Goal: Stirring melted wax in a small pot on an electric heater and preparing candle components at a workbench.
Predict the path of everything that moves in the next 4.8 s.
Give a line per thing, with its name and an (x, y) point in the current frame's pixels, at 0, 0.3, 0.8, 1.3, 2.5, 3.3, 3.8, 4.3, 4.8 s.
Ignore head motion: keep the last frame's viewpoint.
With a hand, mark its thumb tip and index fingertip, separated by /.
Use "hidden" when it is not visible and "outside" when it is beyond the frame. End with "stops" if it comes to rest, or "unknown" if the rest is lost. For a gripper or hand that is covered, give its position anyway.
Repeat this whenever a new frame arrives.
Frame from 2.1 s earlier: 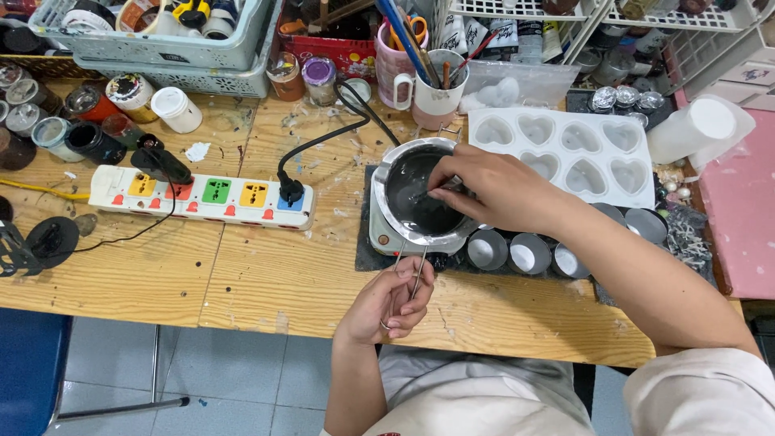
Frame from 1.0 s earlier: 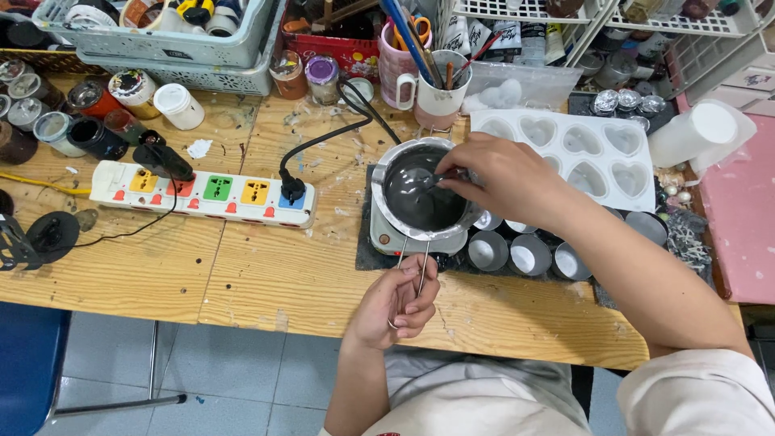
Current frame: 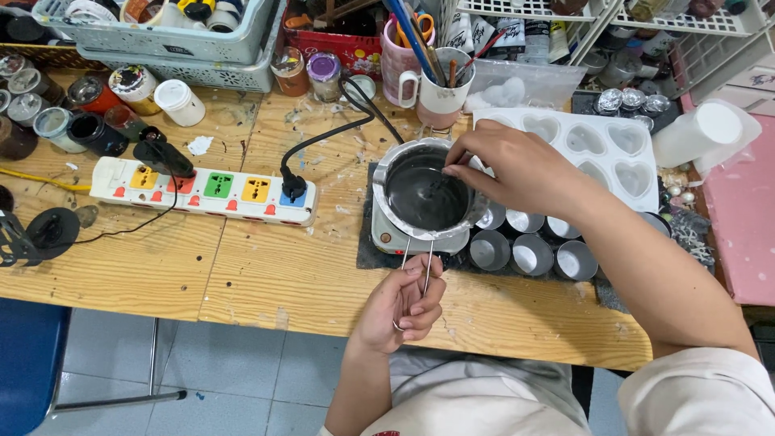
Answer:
metal spoon: (443, 177) (440, 180) (427, 184) (441, 178) (457, 160) (465, 161) (467, 180) (435, 170) (440, 164)
right hand: (453, 176)/(456, 164) (445, 183)/(450, 172) (420, 201)/(423, 189) (434, 191)/(437, 177) (461, 167)/(460, 144) (475, 164)/(477, 142) (476, 183)/(472, 164) (429, 187)/(422, 170) (435, 182)/(428, 167)

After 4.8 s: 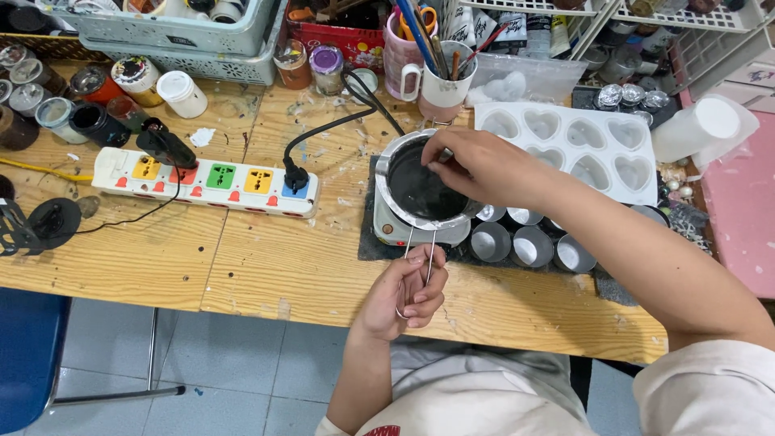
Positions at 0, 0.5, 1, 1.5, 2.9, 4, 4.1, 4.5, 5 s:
small metal melting pot with wire handle: (430, 180) (429, 185) (435, 195) stops
metal spoon: (443, 156) (451, 162) (463, 190) (457, 195) (468, 178) (447, 179) (447, 182) (446, 180) (458, 177)
left hand: (419, 257)/(438, 266) (419, 258)/(439, 269) (411, 264)/(449, 272) (398, 265)/(439, 273) (439, 292)/(460, 285) stops
right hand: (437, 174)/(431, 159) (440, 183)/(441, 174) (465, 198)/(467, 185) (466, 202)/(464, 188) (478, 183)/(479, 170) (449, 185)/(456, 175) (442, 193)/(447, 183) (441, 193)/(447, 182) (452, 190)/(457, 181)

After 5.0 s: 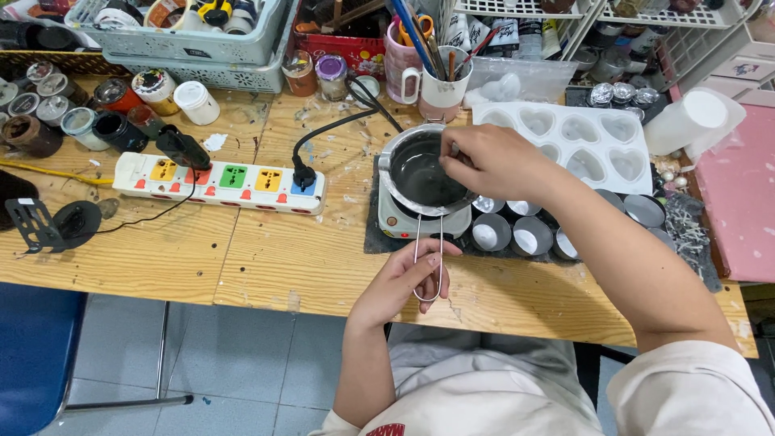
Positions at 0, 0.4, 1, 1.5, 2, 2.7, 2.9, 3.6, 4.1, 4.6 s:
metal spoon: (451, 153) (450, 156) (448, 147) (435, 159) (454, 163) (451, 161) (457, 158) (489, 145) (490, 152) (500, 152)
right hand: (446, 164)/(450, 157) (449, 165)/(452, 157) (453, 144)/(463, 136) (435, 167)/(437, 154) (444, 176)/(455, 165) (441, 172)/(442, 154) (452, 155)/(456, 135) (496, 136)/(503, 119) (501, 157)/(503, 138) (500, 156)/(509, 134)

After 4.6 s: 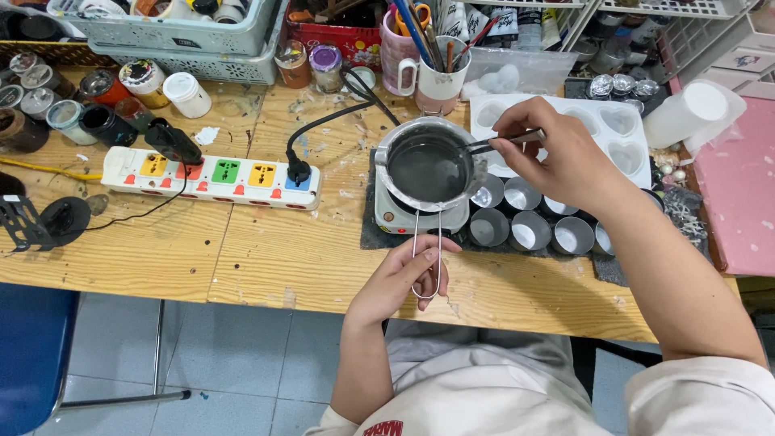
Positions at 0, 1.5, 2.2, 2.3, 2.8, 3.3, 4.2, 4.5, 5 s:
metal tweezers: hidden (476, 158) (484, 169) (481, 175) (484, 174) (481, 176) (488, 168) (480, 183) (482, 178)
left hand: (433, 249)/(455, 253) (442, 260)/(450, 254) (446, 263)/(450, 258) stops
right hand: (497, 147)/(506, 124) (482, 166)/(485, 158) (489, 176)/(493, 167) (487, 181)/(489, 174) (490, 180)/(494, 173) (488, 182)/(493, 175) (496, 175)/(500, 168) (487, 186)/(489, 182) (488, 184)/(494, 178)

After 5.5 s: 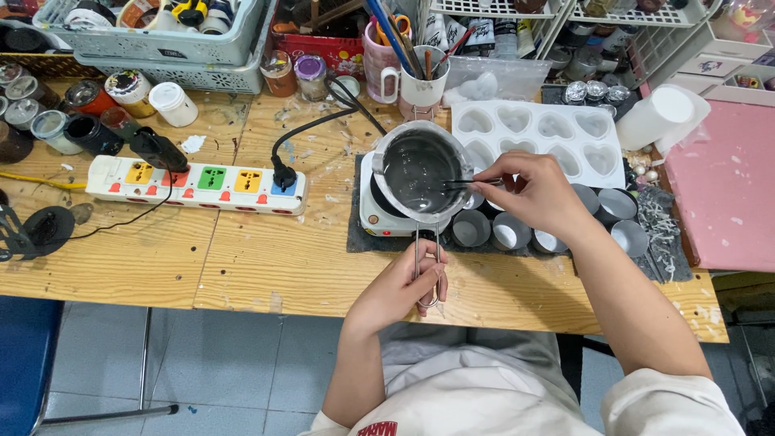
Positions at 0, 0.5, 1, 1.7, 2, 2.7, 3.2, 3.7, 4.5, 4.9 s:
metal spoon: hidden hidden hidden hidden hidden hidden hidden hidden (700, 234) (638, 167)
metal tweezers: (471, 183) (471, 183) (470, 182) (486, 169) (483, 175) (488, 182) (583, 201) hidden hidden hidden
left hand: (441, 266)/(444, 262) (441, 266)/(444, 262) (441, 268)/(445, 263) (439, 267)/(443, 264) (440, 266)/(444, 263) (439, 269)/(444, 262) (424, 258)/(431, 254) (413, 246)/(425, 245) (414, 255)/(426, 256) (421, 261)/(432, 265)
right hand: (476, 188)/(481, 183) (476, 189)/(481, 183) (476, 188)/(481, 183) (498, 172)/(497, 167) (495, 180)/(495, 174) (500, 188)/(499, 180) (601, 213)/(602, 205) (671, 238)/(684, 238) (740, 240)/(742, 247) (720, 195)/(686, 191)

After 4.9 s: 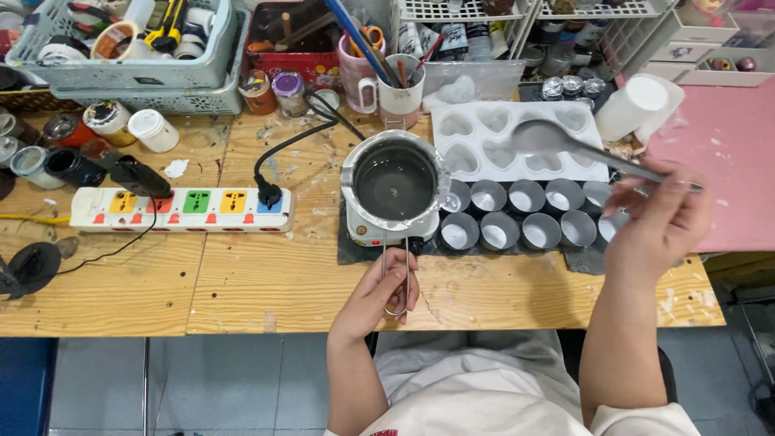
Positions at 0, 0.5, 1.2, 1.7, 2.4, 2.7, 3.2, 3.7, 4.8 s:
metal spoon: (602, 156) (429, 194) (423, 185) (414, 179) (425, 193) (431, 178) (420, 178) (433, 188) (428, 188)
right hand: (681, 177)/(650, 175) (453, 182)/(445, 185) (459, 187)/(448, 184) (440, 188)/(431, 183) (444, 193)/(436, 192) (458, 181)/(452, 182) (443, 181)/(433, 179) (468, 168)/(453, 175) (468, 169)/(454, 174)

